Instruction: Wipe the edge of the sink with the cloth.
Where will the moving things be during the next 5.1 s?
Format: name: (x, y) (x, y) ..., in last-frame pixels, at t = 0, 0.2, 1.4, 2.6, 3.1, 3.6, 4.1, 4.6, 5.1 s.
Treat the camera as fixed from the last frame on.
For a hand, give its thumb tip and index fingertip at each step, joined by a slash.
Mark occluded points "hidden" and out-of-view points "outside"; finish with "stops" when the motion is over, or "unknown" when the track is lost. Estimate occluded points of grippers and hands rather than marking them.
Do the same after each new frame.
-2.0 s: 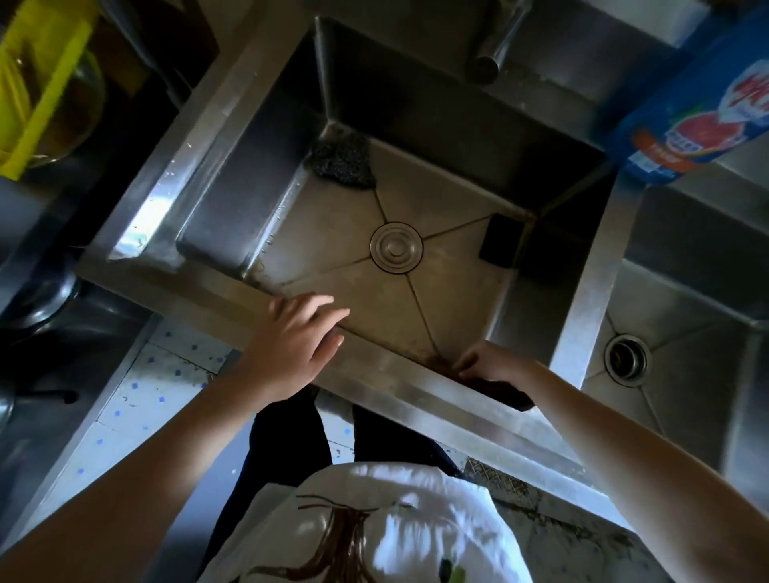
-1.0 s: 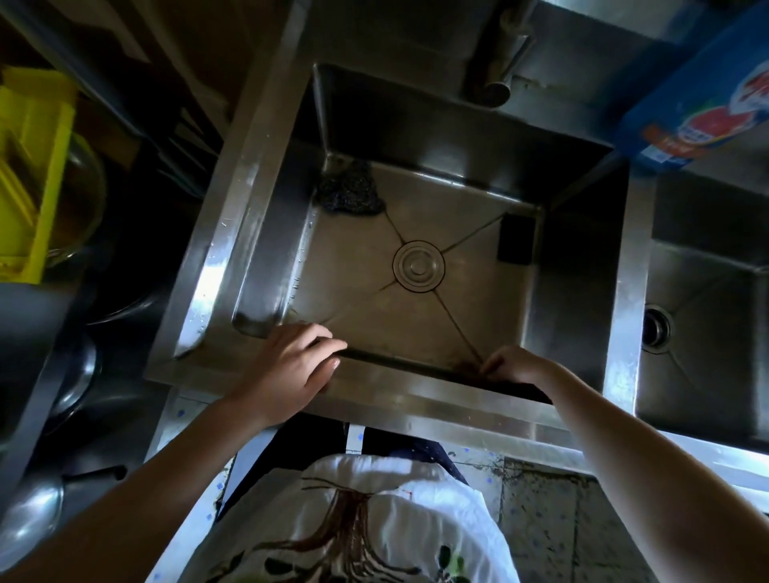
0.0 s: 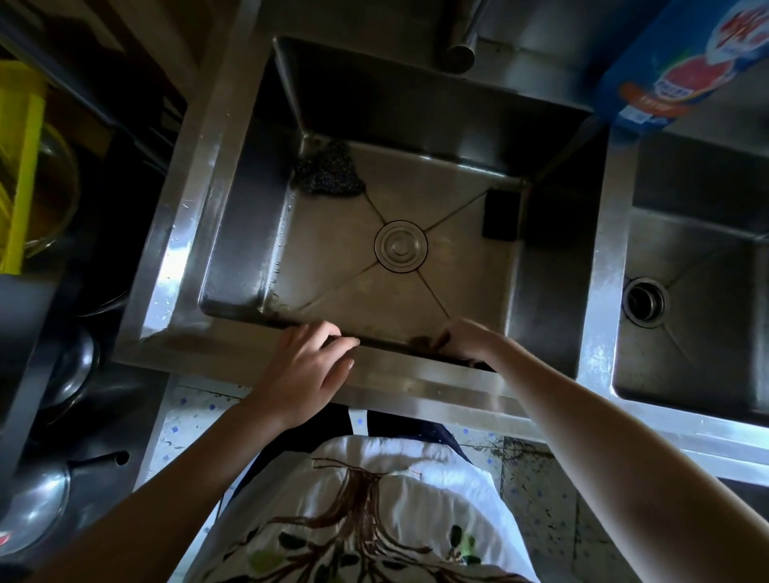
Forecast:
brown cloth: (435, 350) (368, 337) (395, 342) (250, 242) (258, 252) (279, 131) (261, 270) (290, 114) (268, 261)
left hand: (346, 358)/(352, 346) (350, 358)/(354, 349) (258, 350)/(265, 333) (183, 226)/(196, 195) (192, 187)/(207, 162) (206, 152)/(221, 127) (211, 142)/(224, 118) (211, 141)/(232, 124) (211, 140)/(231, 122)
right hand: (436, 348)/(430, 357) (365, 339)/(354, 341) (394, 342)/(391, 348) (253, 214)/(251, 227) (261, 232)/(256, 249) (273, 120)/(274, 116) (261, 260)/(252, 257) (283, 98)/(287, 93) (270, 247)/(265, 247)

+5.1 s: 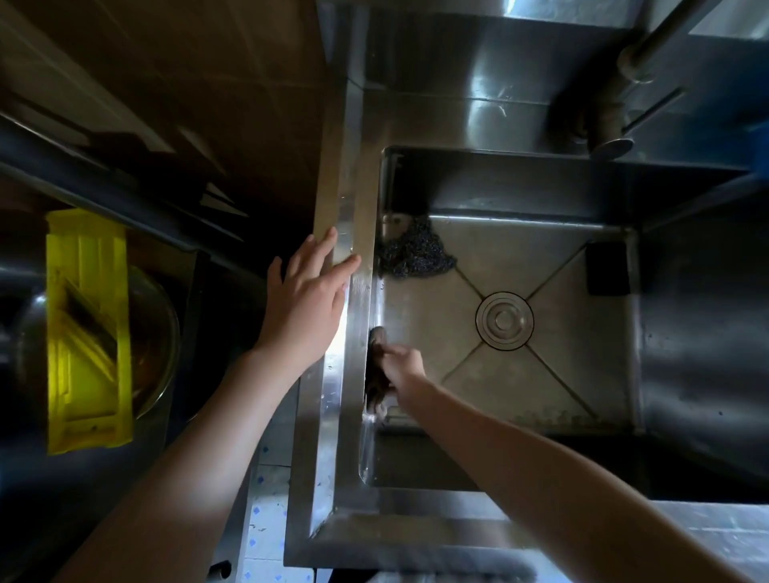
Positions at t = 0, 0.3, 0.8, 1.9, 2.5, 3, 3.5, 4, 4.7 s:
brown cloth: (377, 370) (388, 227) (379, 378) (505, 243) (501, 199) (618, 195) (477, 194) (649, 191) (578, 208)
left hand: (338, 282)/(354, 255) (338, 280)/(354, 252) (341, 281)/(356, 254) (427, 219)/(435, 181) (431, 176)/(457, 148) (421, 175)/(449, 131) (414, 176)/(447, 134) (421, 173)/(450, 132) (428, 173)/(452, 129)
right hand: (378, 355)/(369, 352) (383, 218)/(384, 207) (377, 372)/(370, 365) (509, 240)/(516, 230) (494, 187)/(509, 189) (616, 182)/(621, 173) (480, 185)/(495, 180) (650, 181)/(657, 182) (580, 201)/(585, 197)

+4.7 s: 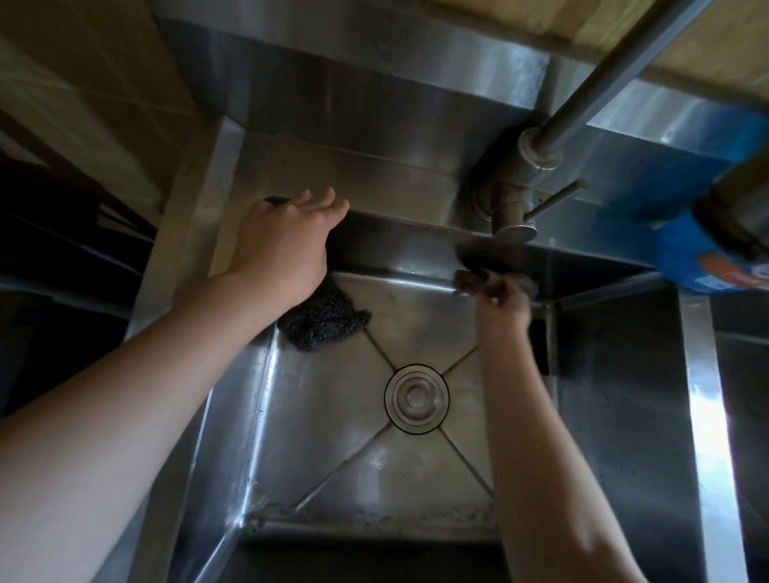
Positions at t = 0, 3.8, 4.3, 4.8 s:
brown cloth: (494, 285) hidden (389, 293) (432, 298)

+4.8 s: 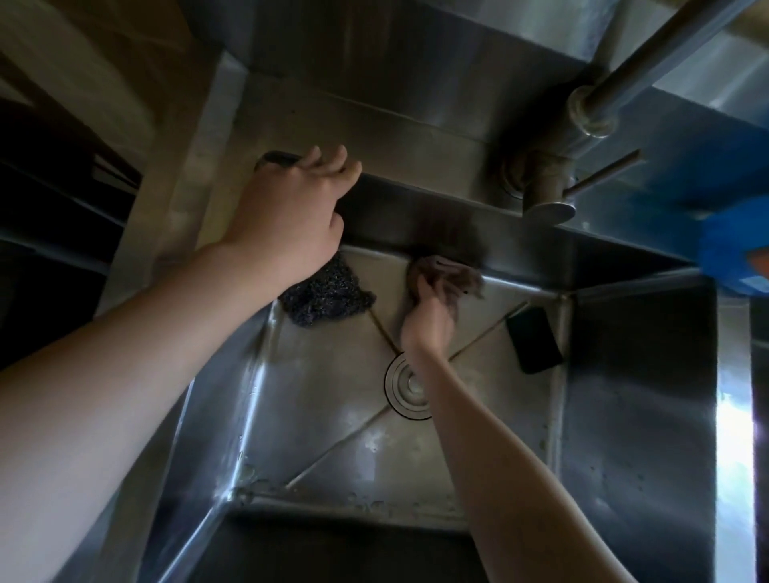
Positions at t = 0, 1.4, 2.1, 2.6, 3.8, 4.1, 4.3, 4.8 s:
brown cloth: (442, 280) (328, 402) (295, 346) (272, 417) (289, 358) (262, 464) (299, 480) (333, 479)
left hand: (329, 207)/(352, 155) (274, 289)/(303, 218) (177, 423)/(191, 349) (126, 491)/(143, 413) (133, 548)/(149, 474) (135, 550)/(142, 479) (142, 571)/(142, 507) outside
right hand: (425, 311)/(423, 273) (358, 438)/(329, 419) (309, 388)/(276, 362) (298, 443)/(271, 434) (313, 392)/(279, 378) (303, 486)/(263, 489) (349, 506)/(302, 508) (381, 505)/(336, 500)

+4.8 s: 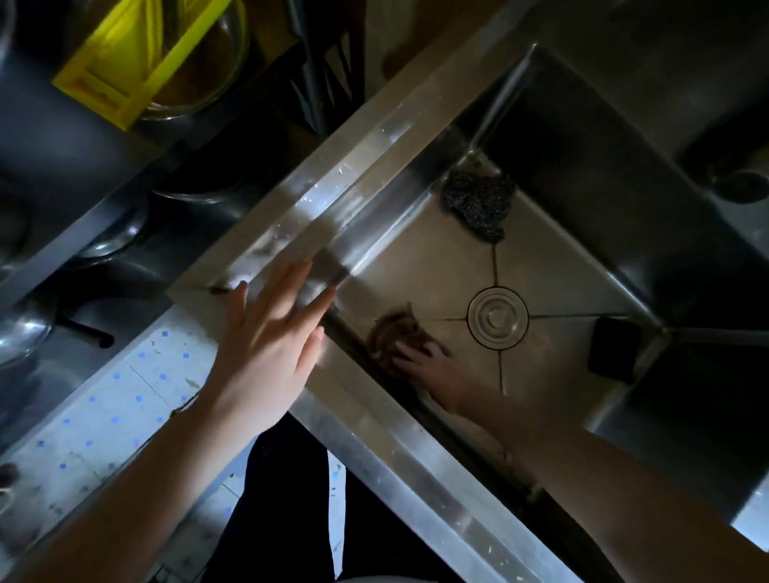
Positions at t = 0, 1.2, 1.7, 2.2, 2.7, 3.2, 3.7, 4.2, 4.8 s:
brown cloth: (398, 339) (355, 287) (422, 224) (381, 318) (459, 401) (398, 332) (474, 414) (436, 371) (504, 440)
left hand: (316, 325)/(329, 288) (301, 343)/(301, 305) (299, 314)/(299, 279) (316, 353)/(316, 318) (391, 418)/(376, 374) (422, 457)/(402, 407) (446, 477)/(426, 427) (449, 479)/(428, 430) (476, 513)/(461, 463)
right hand: (423, 379)/(391, 356) (369, 322)/(343, 309) (430, 252)/(413, 232) (395, 363)/(371, 347) (502, 439)/(455, 419) (420, 367)/(390, 351) (499, 455)/(467, 439) (465, 392)/(439, 379) (533, 479)/(517, 467)

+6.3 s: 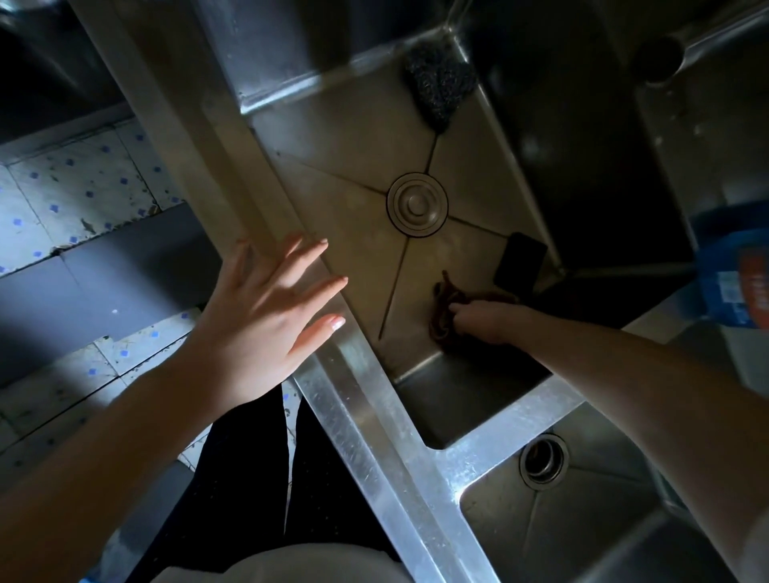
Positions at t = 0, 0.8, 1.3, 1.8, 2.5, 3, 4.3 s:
brown cloth: (452, 313) (459, 308) (422, 332) (436, 295) (381, 317) (475, 267) (296, 142)
left hand: (335, 310)/(327, 280) (331, 312)/(327, 281) (331, 319)/(328, 282) (327, 319)/(327, 283) (330, 305)/(329, 277) (316, 295)/(320, 260) (216, 146)/(227, 103)
right hand: (462, 331)/(457, 325) (471, 317)/(467, 309) (436, 348)/(432, 346) (459, 310)/(445, 303) (402, 345)/(396, 339) (479, 298)/(476, 280) (276, 158)/(277, 153)

